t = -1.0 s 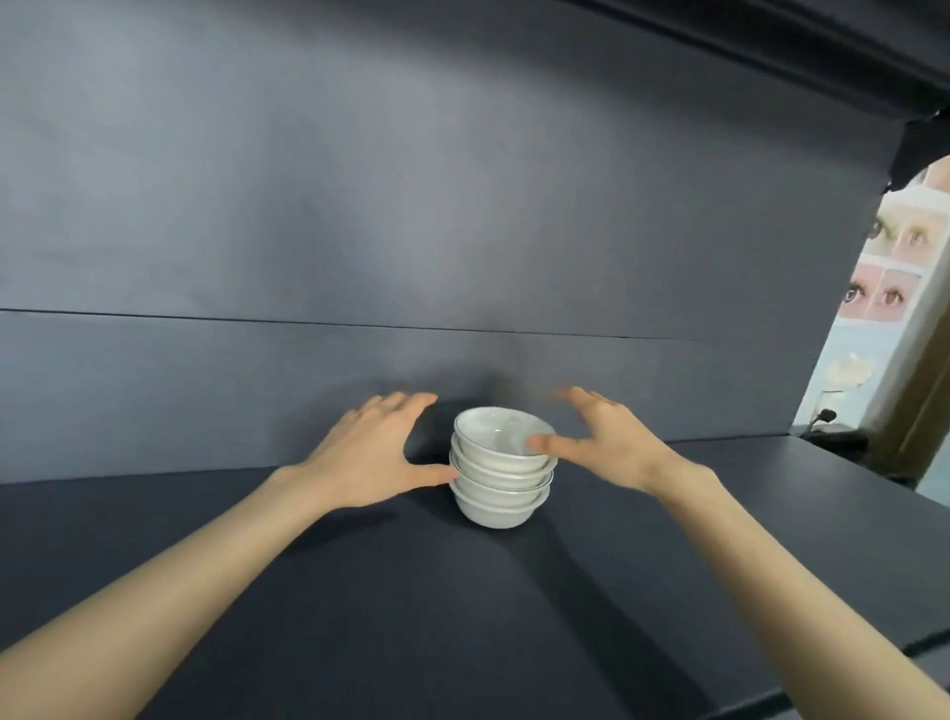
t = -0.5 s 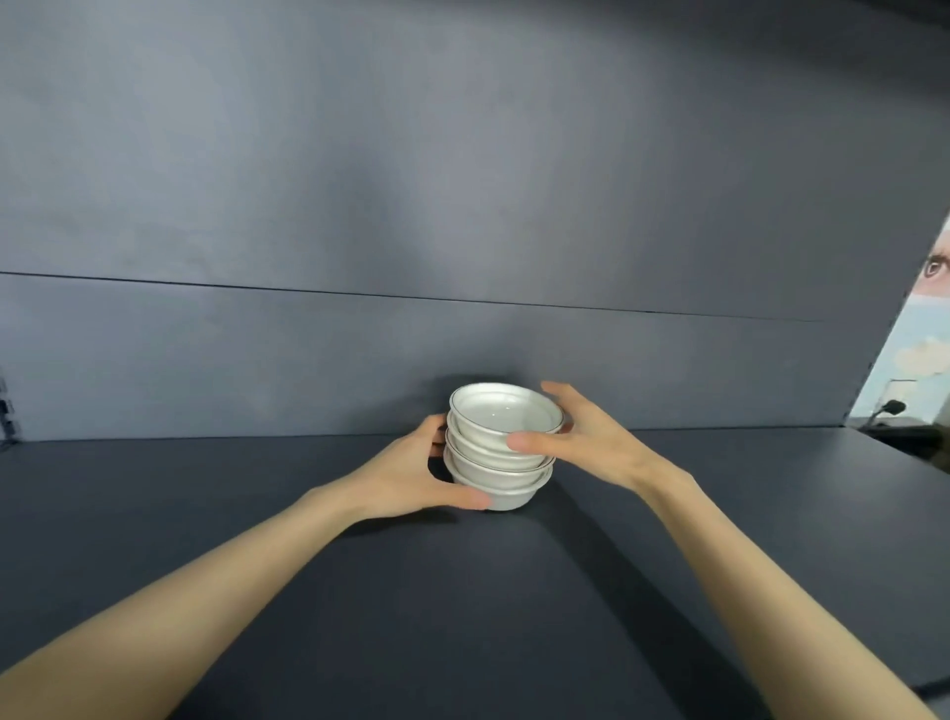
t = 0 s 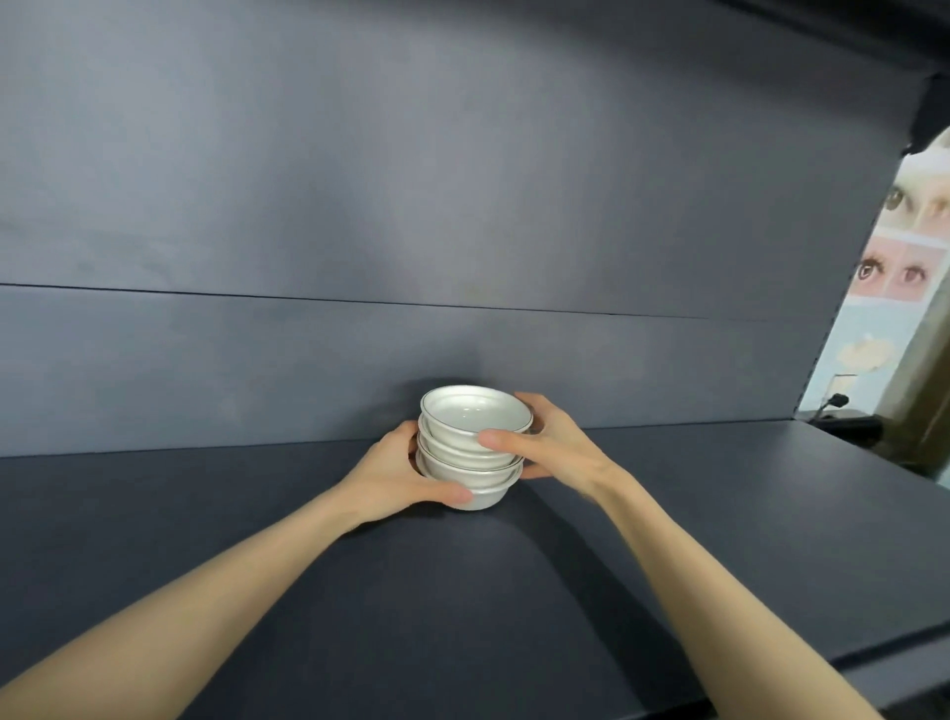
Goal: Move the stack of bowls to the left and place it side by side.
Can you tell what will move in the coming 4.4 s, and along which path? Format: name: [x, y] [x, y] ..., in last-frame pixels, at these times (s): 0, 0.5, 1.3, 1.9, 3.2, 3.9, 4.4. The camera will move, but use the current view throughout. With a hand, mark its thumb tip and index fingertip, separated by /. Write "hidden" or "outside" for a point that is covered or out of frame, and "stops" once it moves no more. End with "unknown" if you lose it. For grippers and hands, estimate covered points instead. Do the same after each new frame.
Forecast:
stack of small white bowls: [472, 447] [472, 496] outside hidden outside outside outside
left hand: [471, 501]/[448, 430] [486, 575]/[434, 479] unknown
right hand: [478, 434]/[496, 398] [488, 482]/[491, 428] unknown

